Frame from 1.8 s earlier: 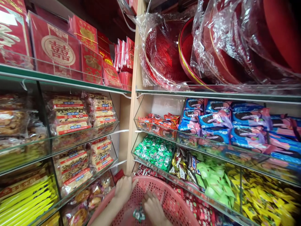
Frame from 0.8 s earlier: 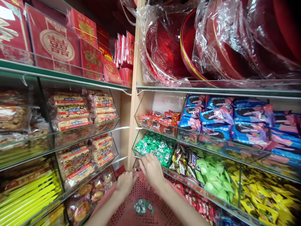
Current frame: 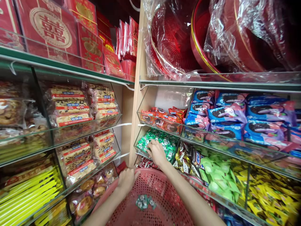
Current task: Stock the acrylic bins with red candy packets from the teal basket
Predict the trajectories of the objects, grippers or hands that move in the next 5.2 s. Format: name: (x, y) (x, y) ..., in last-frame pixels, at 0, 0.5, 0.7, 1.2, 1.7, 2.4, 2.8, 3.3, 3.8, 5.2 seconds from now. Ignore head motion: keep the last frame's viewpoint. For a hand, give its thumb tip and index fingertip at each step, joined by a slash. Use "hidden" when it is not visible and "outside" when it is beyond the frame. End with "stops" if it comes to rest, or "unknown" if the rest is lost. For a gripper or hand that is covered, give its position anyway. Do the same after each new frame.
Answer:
pink perforated plastic basket: (146, 203) (146, 209) (148, 213) (148, 213) (148, 210) (146, 208) (147, 212) (148, 215) (148, 212) (144, 207)
green wrapped candy: hidden (143, 155) (140, 185) hidden hidden hidden hidden hidden hidden hidden
green wrapped candy: hidden hidden hidden hidden hidden (148, 147) (140, 156) (139, 196) hidden hidden
right hand: (147, 149)/(148, 149) (145, 157)/(144, 158) (144, 186)/(144, 189) (153, 194)/(151, 193) (153, 151)/(152, 150) (147, 149)/(147, 148) (143, 157)/(142, 155) (141, 199)/(140, 196) (140, 186)/(138, 185) (154, 153)/(152, 150)

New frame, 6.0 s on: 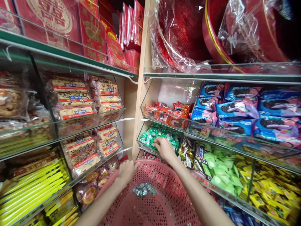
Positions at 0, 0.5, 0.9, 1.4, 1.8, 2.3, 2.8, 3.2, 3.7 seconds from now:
green wrapped candy: (154, 144) (143, 174) (141, 187) hidden hidden hidden hidden hidden hidden
right hand: (157, 145)/(154, 143) (147, 173)/(144, 173) (144, 185)/(143, 184) (149, 160)/(147, 160) (155, 143)/(159, 138) (157, 146)/(159, 139) (155, 145)/(159, 139) (157, 144)/(160, 136) (160, 137)/(161, 136)

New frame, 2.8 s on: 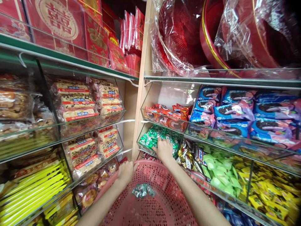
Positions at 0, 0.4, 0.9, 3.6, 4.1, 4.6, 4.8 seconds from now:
pink perforated plastic basket: (148, 198) (148, 199) (148, 200) hidden (142, 212) (147, 201) (148, 200)
right hand: (155, 147)/(159, 141) (157, 145)/(160, 138) (160, 139)/(161, 138) unknown

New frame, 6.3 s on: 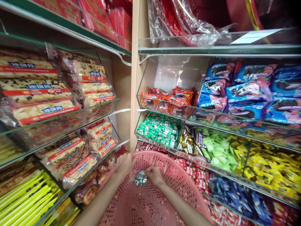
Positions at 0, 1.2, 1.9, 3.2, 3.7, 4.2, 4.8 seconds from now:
pink perforated plastic basket: (150, 191) (152, 185) (152, 187) (155, 188) (154, 187) (151, 187) (151, 188)
green wrapped candy: hidden (160, 138) (145, 165) hidden hidden hidden hidden
right hand: (145, 171)/(145, 176) (159, 139)/(162, 139) (147, 163)/(145, 167) (155, 166)/(152, 165) (162, 138)/(165, 135) (162, 136)/(163, 135) (150, 151)/(148, 144)

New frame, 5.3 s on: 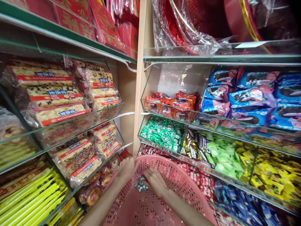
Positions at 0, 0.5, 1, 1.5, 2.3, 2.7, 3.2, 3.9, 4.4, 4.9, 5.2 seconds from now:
green wrapped candy: hidden hidden hidden (152, 139) (146, 179) hidden hidden hidden hidden hidden hidden
green wrapped candy: hidden hidden hidden hidden hidden hidden hidden (157, 139) (144, 179) hidden hidden
right hand: (144, 182)/(144, 178) (150, 153)/(148, 150) (161, 136)/(163, 133) (157, 136)/(154, 139) (148, 177)/(149, 177) (151, 170)/(152, 168) (169, 139)/(163, 134) (162, 142)/(156, 134) (149, 180)/(144, 176) (144, 177)/(141, 169) (156, 148)/(154, 145)

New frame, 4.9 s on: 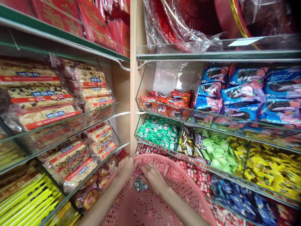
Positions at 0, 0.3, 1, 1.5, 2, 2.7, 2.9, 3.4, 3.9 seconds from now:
pink perforated plastic basket: (153, 194) (154, 193) (154, 194) (153, 194) (153, 194) (154, 194) (154, 192) (154, 189) (153, 188)
green wrapped candy: hidden hidden hidden hidden (143, 161) (146, 178) hidden hidden hidden
right hand: (142, 176)/(139, 169) (153, 147)/(151, 144) (161, 138)/(164, 138) (165, 132)/(165, 134) (147, 154)/(147, 159) (150, 169)/(151, 175) (151, 157)/(150, 161) (163, 134)/(162, 134) (162, 132)/(162, 134)

